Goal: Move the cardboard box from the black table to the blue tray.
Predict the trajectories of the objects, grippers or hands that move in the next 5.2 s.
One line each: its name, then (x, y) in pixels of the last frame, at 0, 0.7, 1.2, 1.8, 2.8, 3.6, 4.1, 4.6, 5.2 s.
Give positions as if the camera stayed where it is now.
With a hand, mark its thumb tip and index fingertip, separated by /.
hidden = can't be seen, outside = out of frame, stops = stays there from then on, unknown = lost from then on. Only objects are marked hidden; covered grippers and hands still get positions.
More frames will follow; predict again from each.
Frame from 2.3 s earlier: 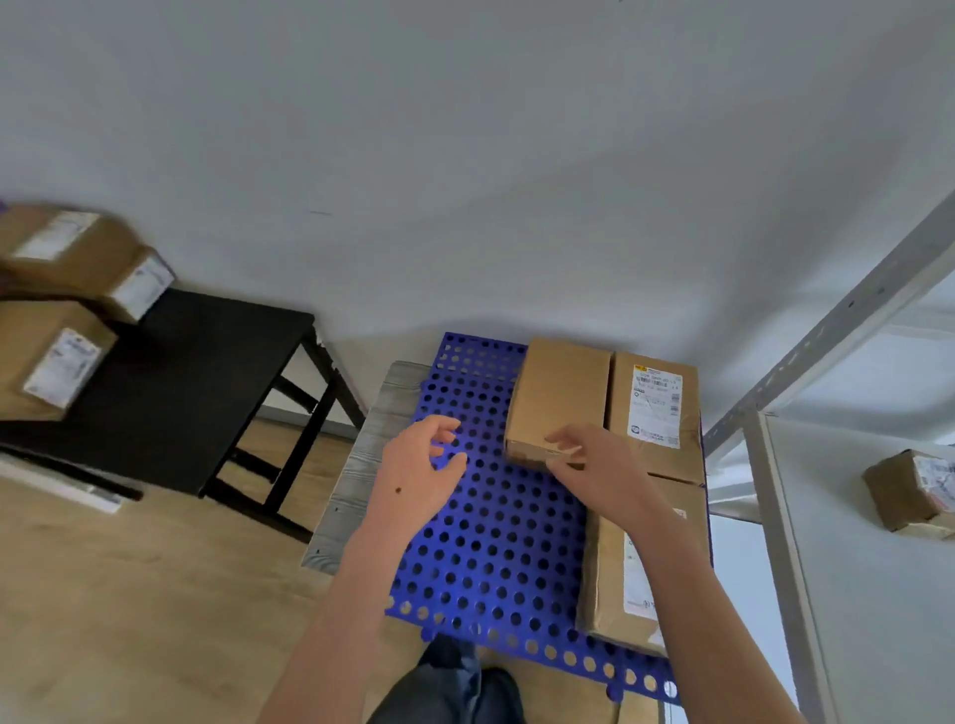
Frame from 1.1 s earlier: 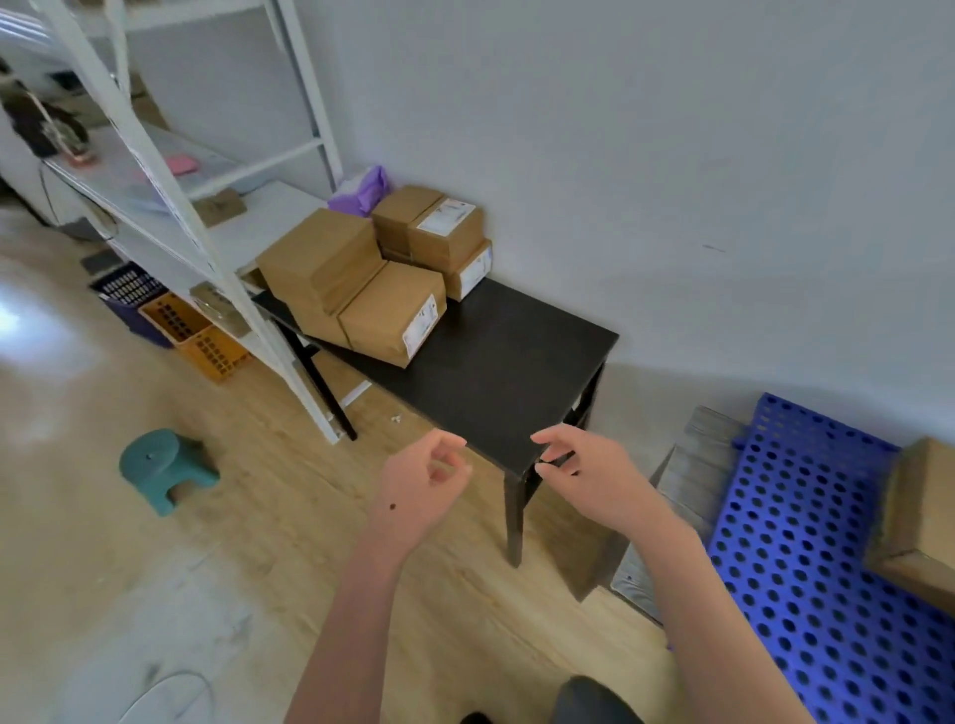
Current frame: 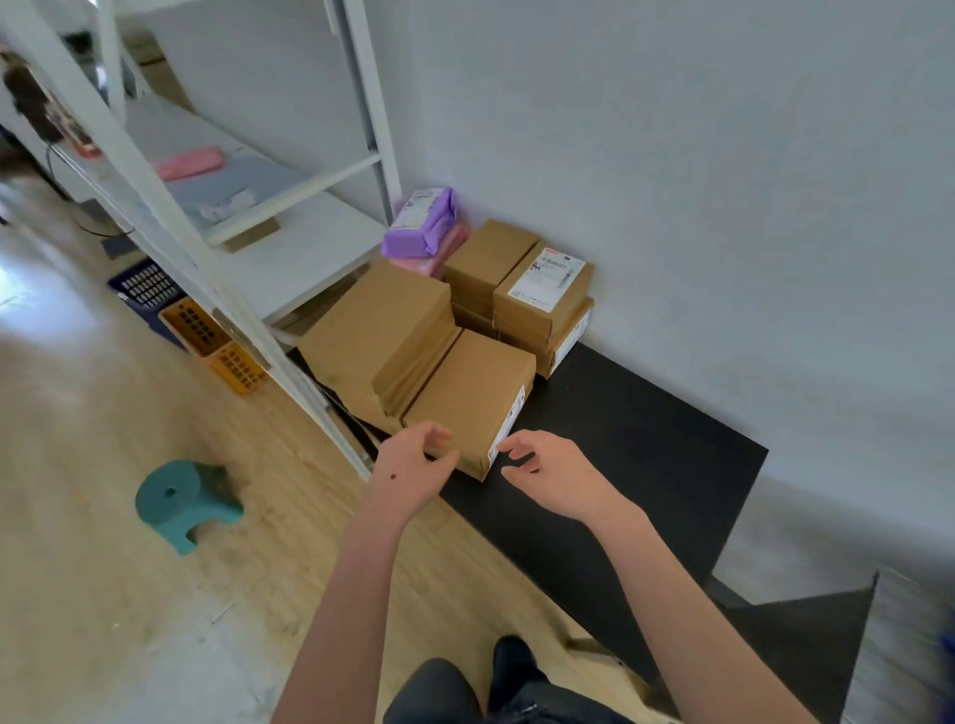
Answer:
brown cardboard box with side label: (472, 397) (476, 401) (492, 414) (492, 417) (561, 429) (714, 708) outside outside outside
left hand: (455, 448)/(452, 432) (429, 441)/(430, 416) (450, 452)/(431, 408) (465, 424)/(446, 419) (498, 444)/(499, 420) outside/(626, 661) outside outside outside
right hand: (503, 468)/(493, 445) (473, 452)/(498, 415) (486, 463)/(529, 431) (500, 436)/(526, 436) (499, 473)/(616, 458) outside outside outside outside

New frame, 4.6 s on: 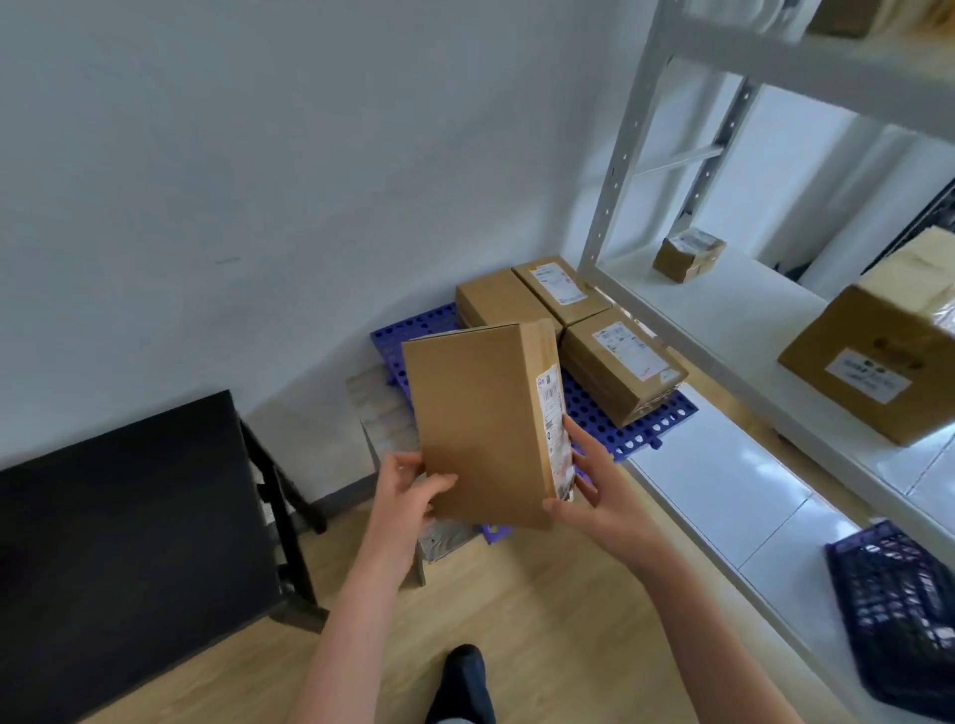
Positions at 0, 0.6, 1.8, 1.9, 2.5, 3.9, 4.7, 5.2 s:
brown cardboard box with side label: (488, 422) (519, 393) (540, 408) (542, 408) (548, 402) (538, 390) stops
left hand: (451, 479)/(427, 469) (491, 413)/(482, 385) (560, 424)/(524, 399) (561, 419)/(525, 396) (567, 408)/(531, 394) (530, 451)/(540, 445) (409, 573)/(394, 569) outside
right hand: (538, 504)/(560, 421) (566, 403)/(579, 361) (600, 411)/(599, 372) (600, 411)/(600, 372) (618, 368)/(617, 342) (588, 381)/(563, 366) (473, 474)/(448, 476) (264, 630)/(231, 631)

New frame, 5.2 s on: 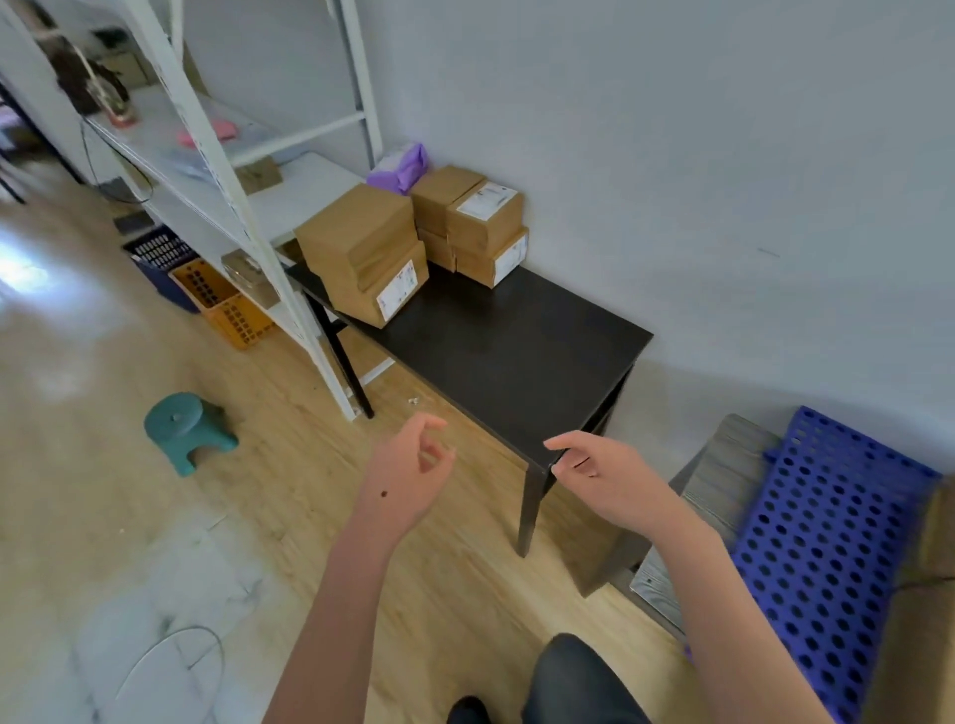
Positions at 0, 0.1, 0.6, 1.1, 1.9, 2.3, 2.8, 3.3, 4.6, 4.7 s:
brown cardboard box with blue-marked label: (357, 233) (357, 233) (357, 233) (357, 233) (361, 232) (367, 233) (395, 224) (404, 228) (530, 518) (553, 544)
left hand: (451, 447)/(445, 422) (437, 432)/(427, 401) (405, 316)/(397, 295) (376, 268)/(379, 260) (326, 219)/(322, 191) (321, 217)/(327, 220) (343, 213)/(345, 198) (359, 248)/(375, 231) (496, 438)/(506, 454) (509, 466)/(534, 467)
right hand: (553, 463)/(541, 443) (534, 446)/(520, 429) (457, 319)/(447, 309) (413, 284)/(406, 274) (353, 234)/(381, 239) (360, 237)/(382, 243) (398, 243)/(409, 246) (355, 221)/(429, 214) (540, 604)/(591, 548) (568, 611)/(615, 577)

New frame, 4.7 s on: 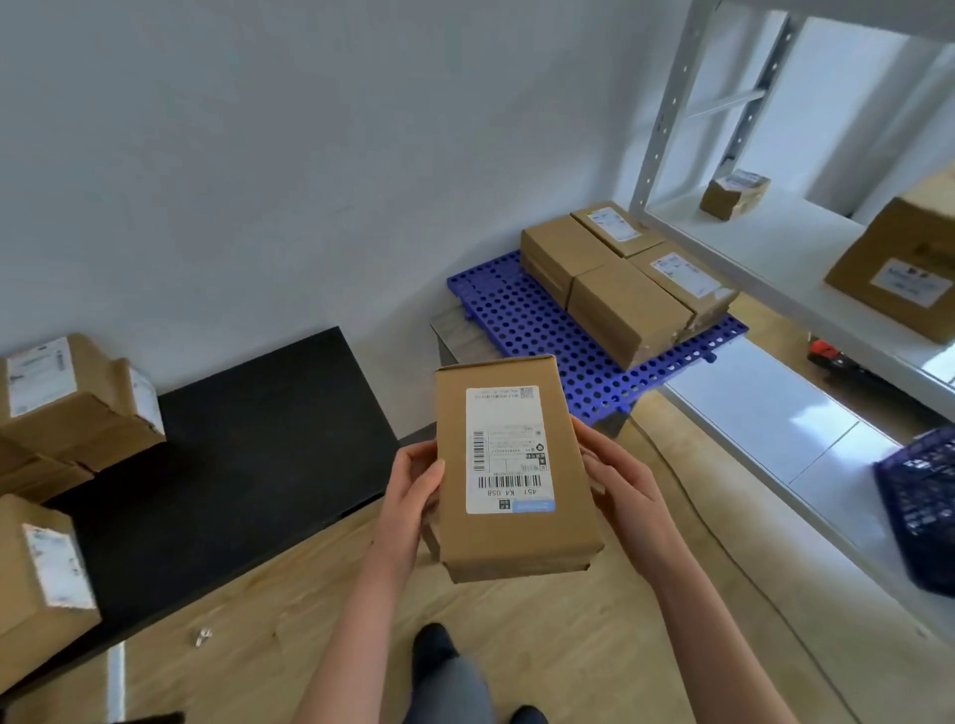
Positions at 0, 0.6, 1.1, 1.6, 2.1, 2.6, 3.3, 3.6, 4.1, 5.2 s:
brown cardboard box with blue-marked label: (513, 464) (574, 351) (576, 320) (536, 252) (531, 253) (520, 243) (518, 255) (517, 273) (516, 281) (508, 283)
left hand: (448, 464)/(450, 449) (531, 334)/(519, 341) (509, 292)/(515, 311) (511, 299)/(503, 309) (563, 278)/(529, 303) (497, 242)/(472, 276) (513, 253)/(492, 269) (513, 269)/(490, 283) (511, 278)/(488, 286) (508, 265)/(507, 254)
right hand: (578, 460)/(562, 419) (612, 345)/(614, 305) (616, 288)/(602, 269) (607, 220)/(600, 209) (559, 253)/(558, 260) (548, 241)/(549, 240) (552, 230)/(547, 234) (571, 238)/(566, 234) (566, 271)/(552, 264) (535, 258)/(519, 262)

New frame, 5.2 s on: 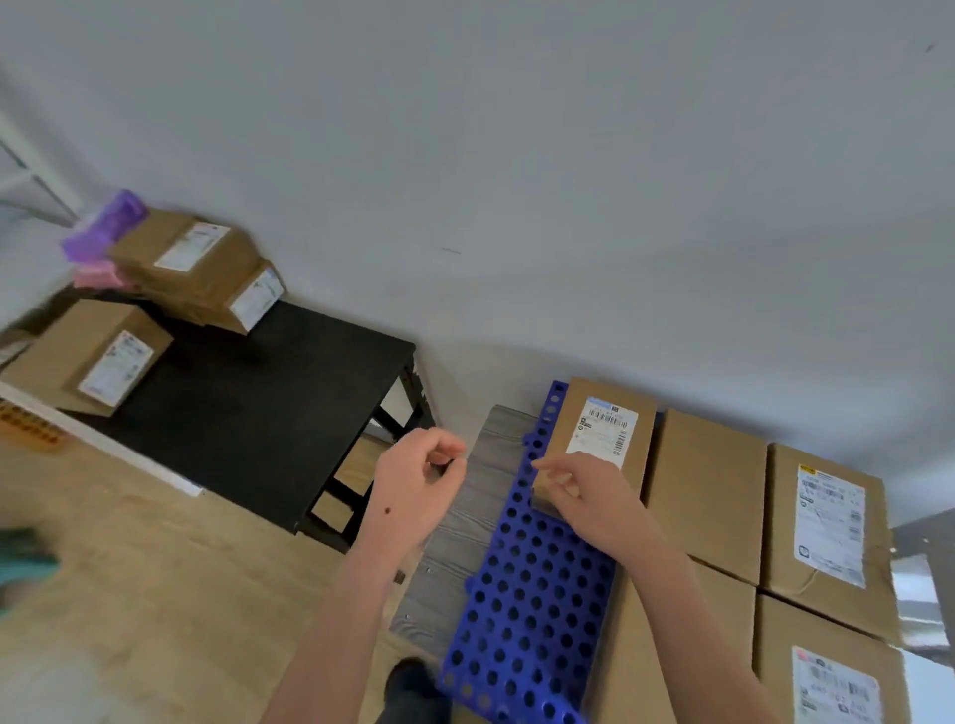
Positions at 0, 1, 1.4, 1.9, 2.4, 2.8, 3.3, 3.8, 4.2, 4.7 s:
brown cardboard box with red-marked side label: (90, 355) (90, 355) (90, 355) (90, 355) (90, 355) (90, 352) (74, 340) (11, 278) outside outside
left hand: (461, 462)/(468, 451) outside outside outside outside (42, 375)/(39, 354) (28, 380)/(48, 361) outside/(6, 307) outside outside
right hand: (545, 477)/(530, 460) (101, 506)/(97, 494) (32, 472)/(25, 462) outside (41, 383)/(73, 361) (71, 371)/(122, 371) (42, 361)/(79, 343) outside outside outside

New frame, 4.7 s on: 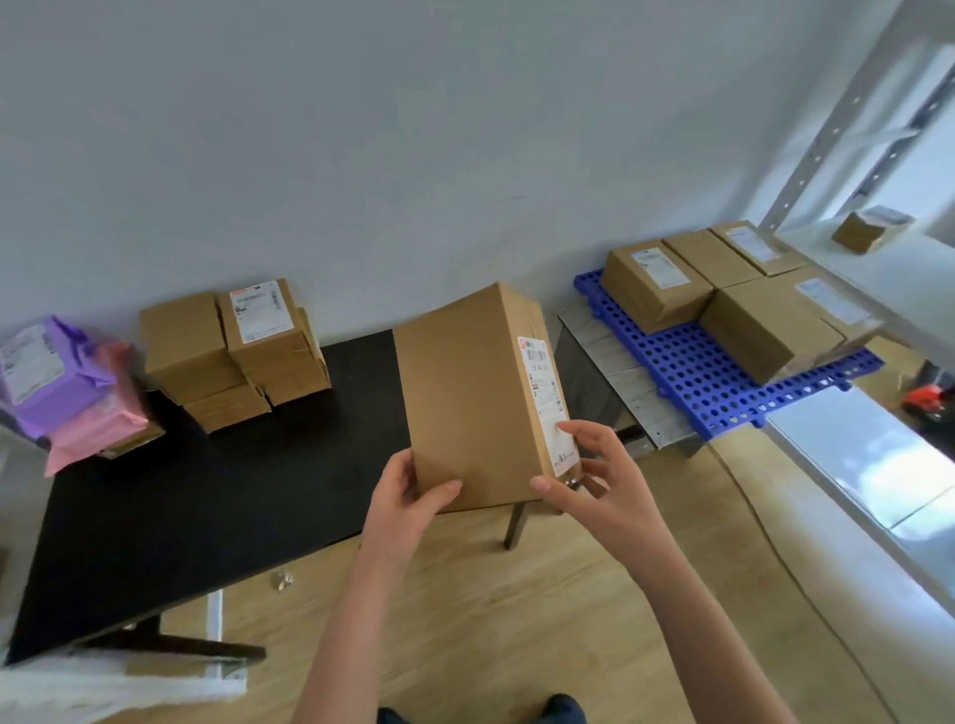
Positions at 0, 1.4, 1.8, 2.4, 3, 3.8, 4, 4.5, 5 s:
brown cardboard box with red-marked side label: (483, 399) (729, 286) (725, 296) (728, 327) (718, 338) stops
left hand: (456, 483)/(440, 450) (687, 293)/(677, 287) (702, 296)/(676, 293) (721, 333)/(700, 329) (734, 358)/(691, 347) (731, 327)/(684, 276) (727, 332)/(682, 281) (729, 335)/(682, 292) (736, 329)/(684, 292)
right hand: (531, 488)/(555, 429) (796, 324)/(774, 330) (799, 303)/(769, 317) (785, 322)/(766, 324) (772, 341)/(757, 321) (779, 310)/(770, 281) (784, 301)/(774, 269) (781, 294)/(782, 265) (782, 292)/(781, 266)

